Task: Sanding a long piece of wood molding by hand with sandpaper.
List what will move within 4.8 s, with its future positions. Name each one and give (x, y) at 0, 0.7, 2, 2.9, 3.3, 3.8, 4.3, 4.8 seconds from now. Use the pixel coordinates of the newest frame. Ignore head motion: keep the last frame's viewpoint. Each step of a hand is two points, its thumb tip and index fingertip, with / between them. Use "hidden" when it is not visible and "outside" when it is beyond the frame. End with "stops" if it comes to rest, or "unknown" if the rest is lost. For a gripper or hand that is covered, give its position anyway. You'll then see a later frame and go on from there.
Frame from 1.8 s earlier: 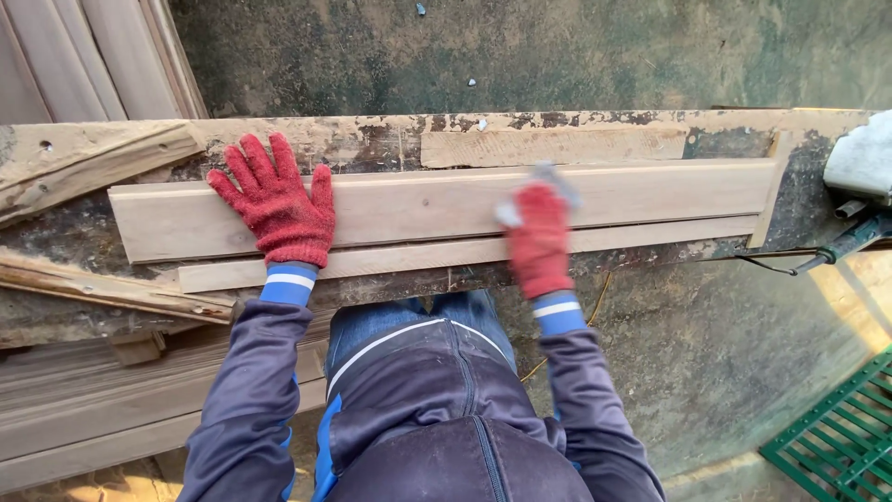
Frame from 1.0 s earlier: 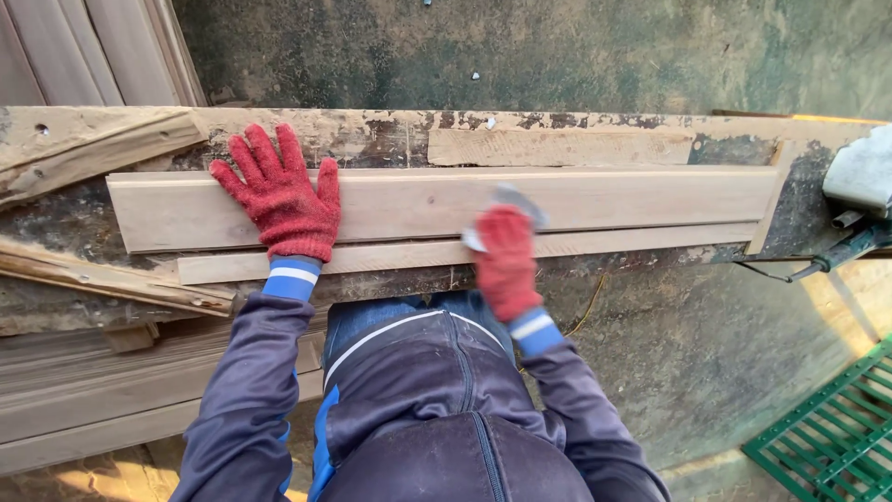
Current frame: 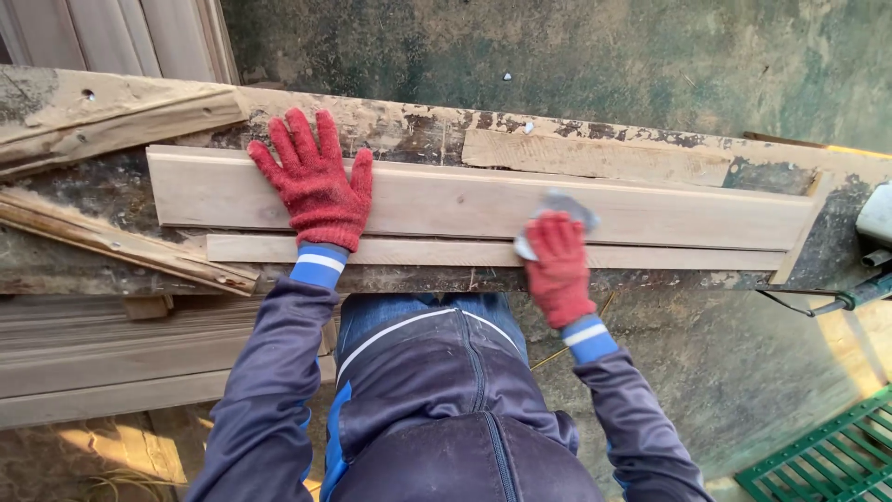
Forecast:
grey sandpaper sheet: (560, 219) (467, 209) (594, 209) (707, 183) (677, 175) (707, 181) (758, 182) (810, 188)
long pale wood molding plank: (481, 204) (478, 204) (511, 205) (501, 207) (501, 205) (517, 205) (510, 205) (481, 207)
left hand: (369, 151)/(321, 115) (374, 153)/(326, 113) (502, 156)/(461, 123) (494, 160)/(461, 130) (491, 159)/(461, 130) (497, 157)/(467, 125) (492, 153)/(468, 129) (492, 153)/(453, 124)
right hand: (516, 254)/(524, 231) (435, 255)/(436, 225) (579, 257)/(574, 222) (686, 212)/(681, 195) (667, 196)/(652, 191) (691, 211)/(691, 191) (729, 201)/(734, 193) (782, 212)/(783, 196)

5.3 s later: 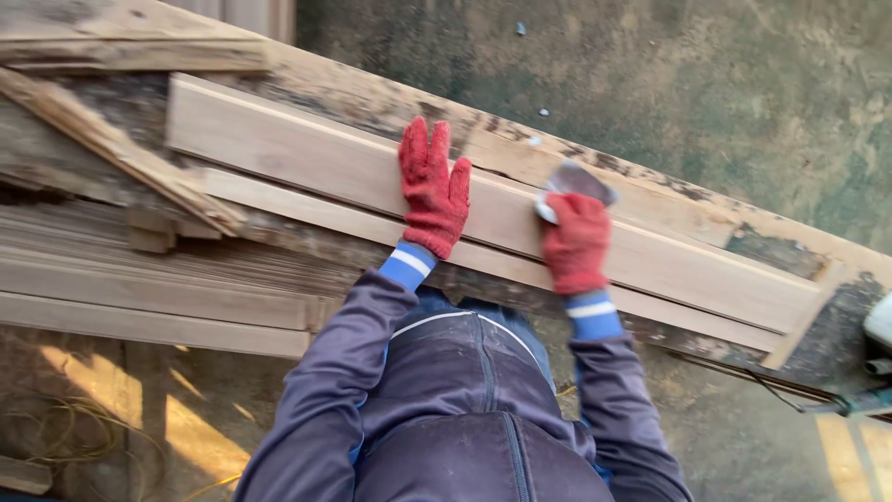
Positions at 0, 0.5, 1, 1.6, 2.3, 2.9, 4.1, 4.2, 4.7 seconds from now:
grey sandpaper sheet: (574, 188) (435, 144) (232, 79) (609, 205) (267, 170) (284, 168) (304, 173) (293, 170) (514, 234)
long pale wood molding plank: (495, 212) (479, 211) (436, 194) (477, 211) (434, 204) (380, 181) (479, 196) (484, 201) (501, 206)
left hand: (470, 160)/(445, 123) (199, 137)/(195, 130) (186, 146)/(184, 128) (190, 146)/(185, 126) (182, 128)/(191, 129) (173, 119)/(188, 128) (164, 135)/(183, 128) (164, 132)/(181, 123) (327, 108)/(274, 56)
right hand: (551, 215)/(546, 204) (426, 185)/(414, 169) (234, 119)/(213, 100) (590, 229)/(587, 215) (252, 189)/(248, 190) (268, 188)/(261, 180) (273, 177)/(276, 182) (271, 185)/(260, 175) (491, 248)/(486, 247)

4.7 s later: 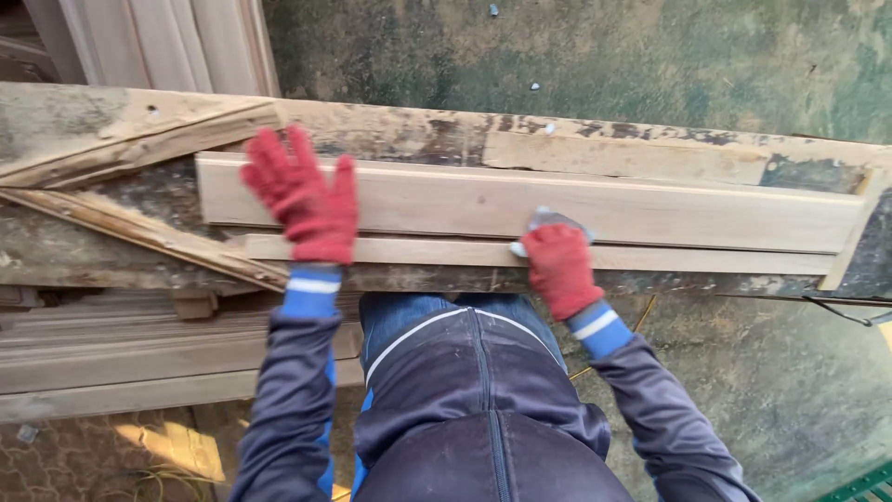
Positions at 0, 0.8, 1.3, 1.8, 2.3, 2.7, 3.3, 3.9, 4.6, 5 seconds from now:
grey sandpaper sheet: (553, 229) (547, 233) (683, 235) (823, 245) (853, 249) outside (875, 194) (851, 217) (867, 182) (837, 180)
long pale wood molding plank: (537, 206) (537, 205) (521, 199) (592, 201) (600, 200) (602, 202) (605, 199) (598, 199) (585, 204) (580, 203)
left hand: (351, 157)/(293, 124) (438, 149)/(382, 116) (447, 133)/(428, 101) (698, 174)/(683, 129) (692, 175)/(676, 133) (692, 177)/(676, 133) (697, 172)/(680, 130) (696, 174)/(677, 133) (696, 177)/(672, 136) (691, 175)/(667, 134)
right hand: (534, 248)/(529, 248) (532, 253)/(524, 241) (664, 254)/(662, 240) (802, 250)/(796, 249) (837, 259)/(830, 255) outside (857, 197)/(853, 202) (843, 218)/(841, 226) (847, 208)/(841, 198) (832, 200)/(825, 196)

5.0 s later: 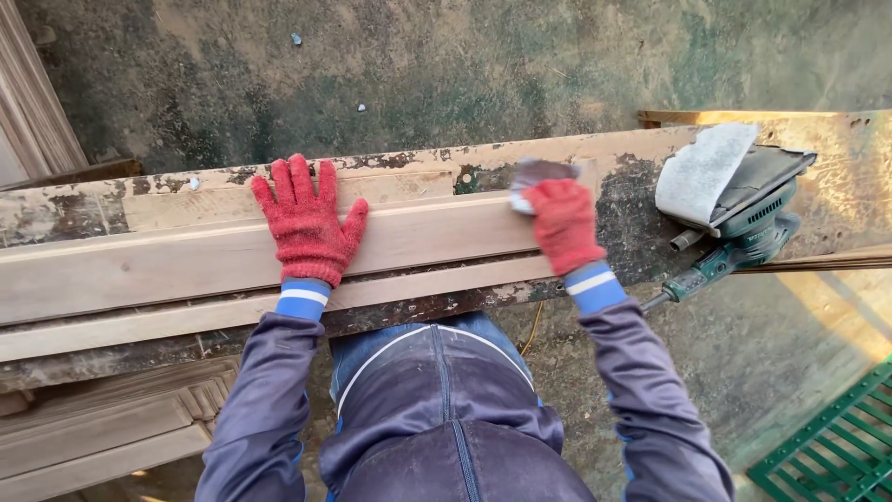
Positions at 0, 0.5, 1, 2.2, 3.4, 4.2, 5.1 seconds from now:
grey sandpaper sheet: (539, 180) (537, 182) (584, 213) (470, 261) hidden hidden hidden
long pale wood molding plank: (209, 262) (203, 264) (208, 261) (217, 259) (258, 263) (258, 331) outside
left hand: (366, 204)/(327, 166) (364, 204)/(323, 164) (364, 203)/(325, 164) (362, 201)/(324, 161) (381, 305)/(379, 321) (362, 448)/(362, 405) outside
right hand: (542, 201)/(532, 198) (536, 201)/(529, 201) (565, 220)/(574, 225) (463, 266)/(458, 271) (521, 191)/(551, 195) (529, 362)/(532, 371) outside

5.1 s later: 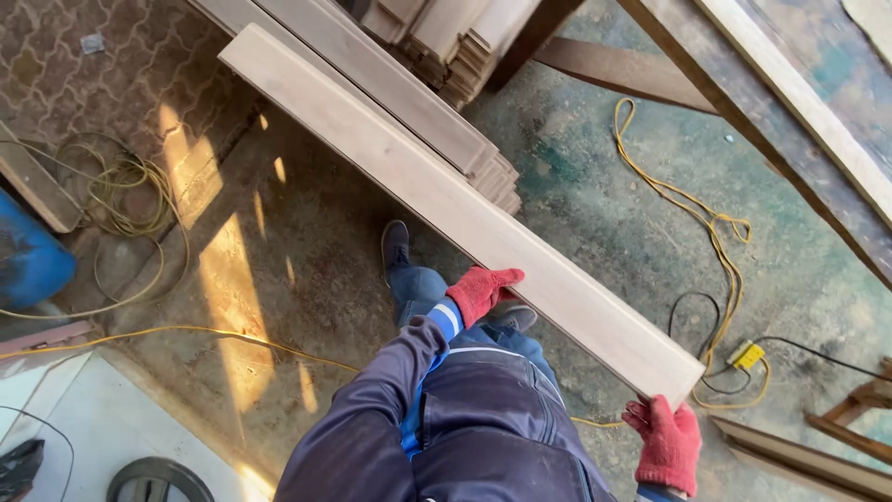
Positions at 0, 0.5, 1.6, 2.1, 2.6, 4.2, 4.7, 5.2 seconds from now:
long pale wood molding plank: (467, 223) (316, 60) (309, 20) (317, 13) (325, 28) hidden hidden hidden
left hand: (516, 274)/(517, 274) (350, 111)/(351, 111) (335, 82)/(327, 80) (360, 62)/(356, 29) (385, 78)/(380, 57) (717, 419)/(720, 412) unknown
right hand: (661, 400)/(660, 394) (452, 213)/(460, 203) (458, 174)/(473, 173) (462, 173)/(477, 172) (464, 174)/(478, 177) (513, 457)/(503, 456) (690, 491)/(680, 484) outside

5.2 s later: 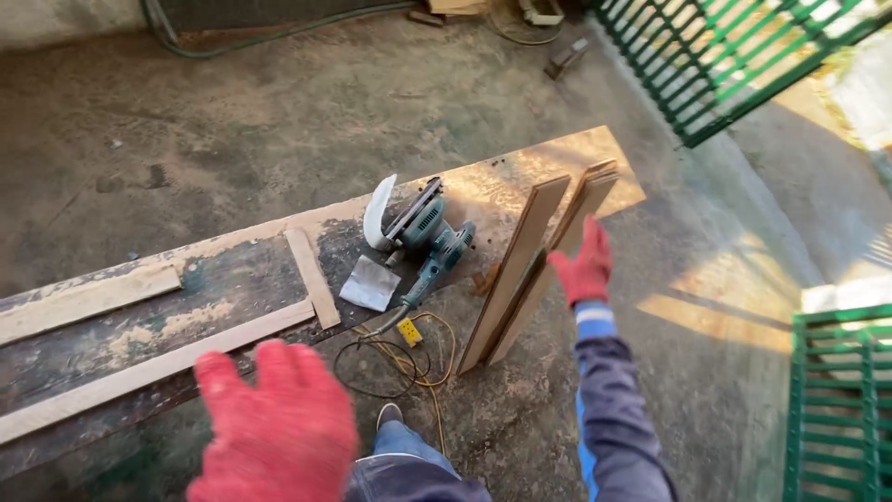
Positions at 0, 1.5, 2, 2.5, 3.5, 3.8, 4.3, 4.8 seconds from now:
grey sandpaper sheet: (369, 283) (369, 283) (369, 283) (369, 283) (369, 283) (369, 283) (376, 278) (284, 263)
long pale wood molding plank: (513, 272) hidden (148, 427) (92, 360) outside outside stops
left hand: (303, 436)/(309, 365) outside outside outside (5, 354)/outside (22, 350)/outside (10, 365)/outside outside

